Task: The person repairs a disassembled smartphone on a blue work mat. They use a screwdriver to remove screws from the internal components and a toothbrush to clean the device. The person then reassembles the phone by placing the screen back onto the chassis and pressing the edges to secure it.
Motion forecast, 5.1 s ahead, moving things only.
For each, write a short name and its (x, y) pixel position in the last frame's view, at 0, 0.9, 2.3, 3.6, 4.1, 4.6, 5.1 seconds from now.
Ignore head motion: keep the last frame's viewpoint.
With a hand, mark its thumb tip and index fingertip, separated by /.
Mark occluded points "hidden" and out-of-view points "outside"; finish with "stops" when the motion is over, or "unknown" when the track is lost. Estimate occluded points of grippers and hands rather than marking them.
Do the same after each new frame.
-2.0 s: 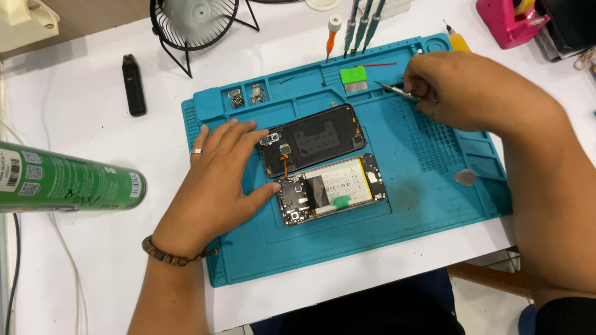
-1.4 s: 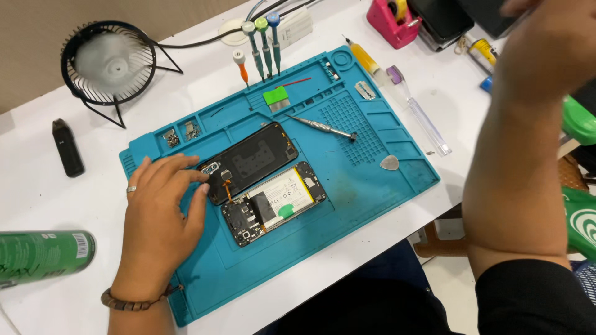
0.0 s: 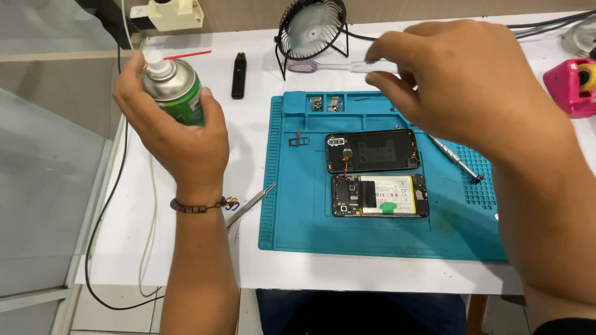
clear toothbrush with purple head: (359, 67) (321, 67) (376, 80) (391, 140) (394, 138) (407, 137) (446, 160)
green spray can with red straw: (177, 96) (220, 107) (188, 112) (186, 127) stops
left hand: (202, 92)/(143, 58) (243, 97)/(219, 75) (208, 97)/(116, 65) (338, 145)/(335, 128) (340, 147)/(338, 134) (341, 147)/(339, 127) (340, 146)/(341, 120)
right hand: (379, 76)/(382, 62) (330, 68)/(343, 66) (403, 78)/(402, 81) (409, 135)/(410, 132) (414, 136)/(423, 133) (428, 138)/(436, 134) (462, 173)/(457, 153)

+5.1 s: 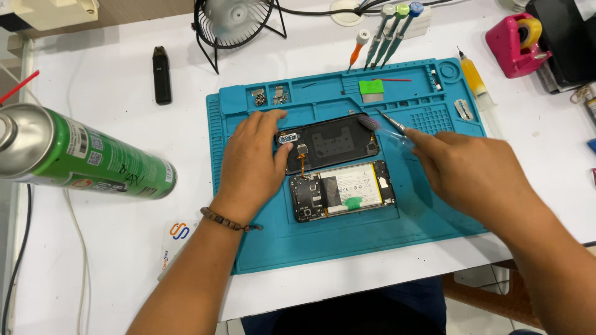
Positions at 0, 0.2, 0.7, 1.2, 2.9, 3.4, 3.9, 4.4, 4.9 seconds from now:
clear toothbrush with purple head: (402, 140) (404, 161) (419, 153) (366, 155) hidden (350, 159) (382, 150) (417, 141) (382, 116)
right hand: (420, 154)/(411, 132) (424, 176)/(417, 151) (440, 157)/(433, 149) (384, 147)/(406, 155) unknown

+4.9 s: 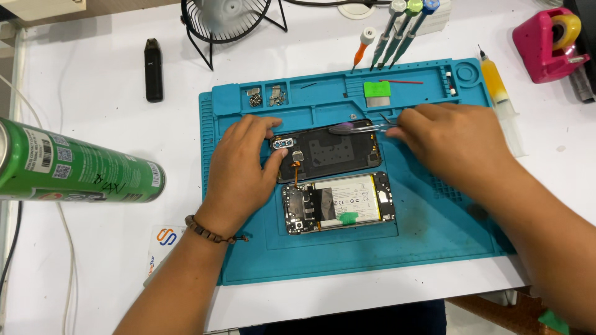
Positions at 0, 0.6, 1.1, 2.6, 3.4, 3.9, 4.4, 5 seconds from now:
clear toothbrush with purple head: (382, 127) (360, 129) (338, 136) (474, 143) (419, 170) stops
phone body with screen and battery: (338, 203) (338, 203) (338, 203) (338, 203) (334, 202) (326, 172) (336, 162) (348, 160)
dark phone back cover: (326, 151) (326, 151) (326, 151) (326, 151) (326, 151) (326, 151) (326, 151) (290, 171)
left hand: (284, 149)/(280, 124) (286, 166)/(277, 119) (281, 190)/(273, 123) (283, 183)/(281, 122) (281, 184)/(278, 124) (278, 185)/(275, 122) (282, 186)/(278, 119) (299, 202)/(294, 123)
right hand: (389, 132)/(414, 132) (374, 127)/(397, 128) (361, 126)/(371, 118) (486, 157)/(496, 139) (363, 228)/(353, 204) (368, 160)/(344, 152) (346, 206)/(340, 135) (360, 197)/(344, 131)

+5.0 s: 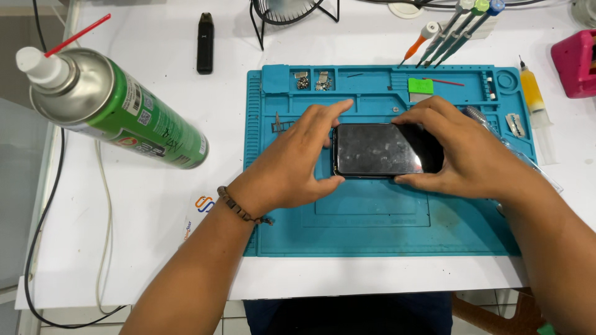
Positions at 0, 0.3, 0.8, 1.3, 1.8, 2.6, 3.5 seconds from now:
phone body with screen and battery: (388, 150) (388, 152) (387, 152) (388, 150) (381, 159) (376, 163) (380, 151)
dark phone back cover: (334, 154) (335, 154) hidden hidden hidden (362, 139) (382, 144)
left hand: (343, 182)/(351, 105) (344, 183)/(351, 105) (344, 179)/(351, 103) (342, 149)/(335, 101) (334, 135)/(354, 134) (343, 143)/(356, 140) (359, 149)/(370, 141)
right hand: (400, 184)/(393, 120) (399, 188)/(392, 122) (396, 188)/(397, 125) (397, 188)/(394, 119) (389, 189)/(386, 128) (371, 181)/(377, 136) (420, 154)/(407, 144)

